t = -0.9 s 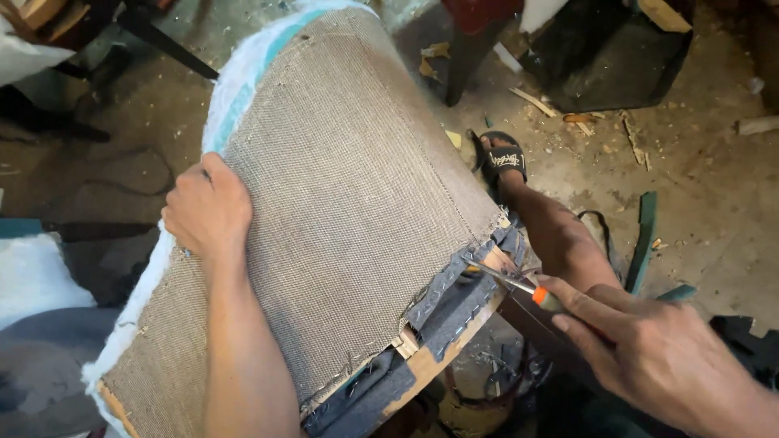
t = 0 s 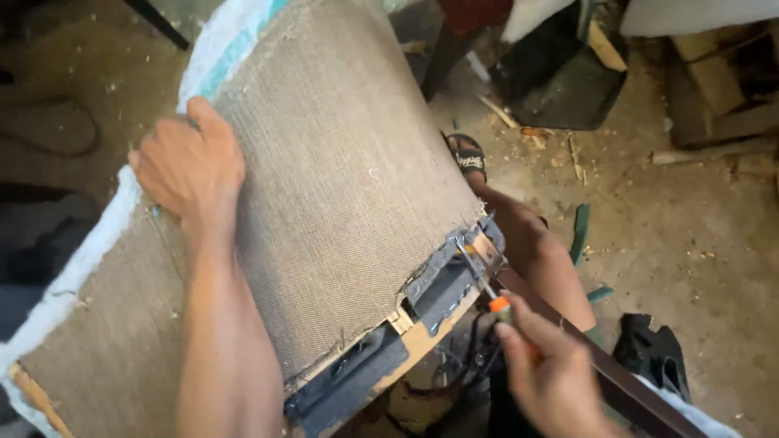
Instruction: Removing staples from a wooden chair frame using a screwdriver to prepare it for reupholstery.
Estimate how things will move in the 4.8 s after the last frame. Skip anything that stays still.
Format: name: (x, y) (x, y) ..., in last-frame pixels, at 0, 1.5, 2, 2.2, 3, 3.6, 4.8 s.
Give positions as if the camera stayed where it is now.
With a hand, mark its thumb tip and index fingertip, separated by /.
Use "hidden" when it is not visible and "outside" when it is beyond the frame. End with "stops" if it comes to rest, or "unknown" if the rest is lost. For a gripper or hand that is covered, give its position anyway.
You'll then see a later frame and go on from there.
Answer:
burlap-backed wooden chair: (316, 213) (343, 195) (338, 185) (337, 181) (330, 188) (337, 195) (409, 199)
screwdriver with orange and olive handle: (499, 304) (487, 320) (508, 313) (518, 302) (520, 293) (499, 307) (631, 313)
left hand: (192, 108)/(206, 154) (203, 112)/(217, 153) (195, 117)/(218, 163) (195, 114)/(219, 161) (196, 111)/(215, 157) (201, 104)/(218, 152) (551, 310)/(481, 247)
right hand: (508, 332)/(509, 300) (499, 315)/(488, 353) (526, 342)/(511, 296) (544, 335)/(524, 289) (551, 336)/(520, 287) (505, 333)/(504, 294) (650, 357)/(629, 304)

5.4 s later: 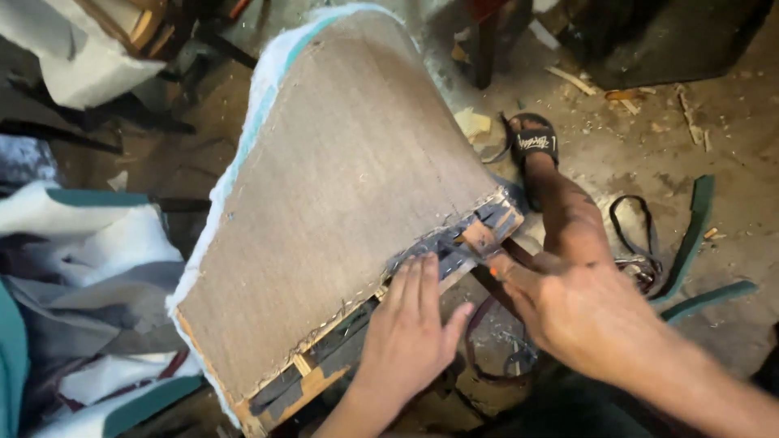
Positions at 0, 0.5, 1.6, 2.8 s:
burlap-backed wooden chair: (341, 204) (320, 213) (298, 231) (315, 265)
screwdriver with orange and olive handle: (495, 271) hidden (485, 314) (474, 312)
left hand: (474, 309)/(433, 259) (455, 288)/(434, 254) (272, 317)/(249, 309) (413, 386)/(462, 397)
right hand: (507, 286)/(502, 263) (477, 258)/(481, 258) (433, 370)/(437, 342) (487, 320)/(470, 299)

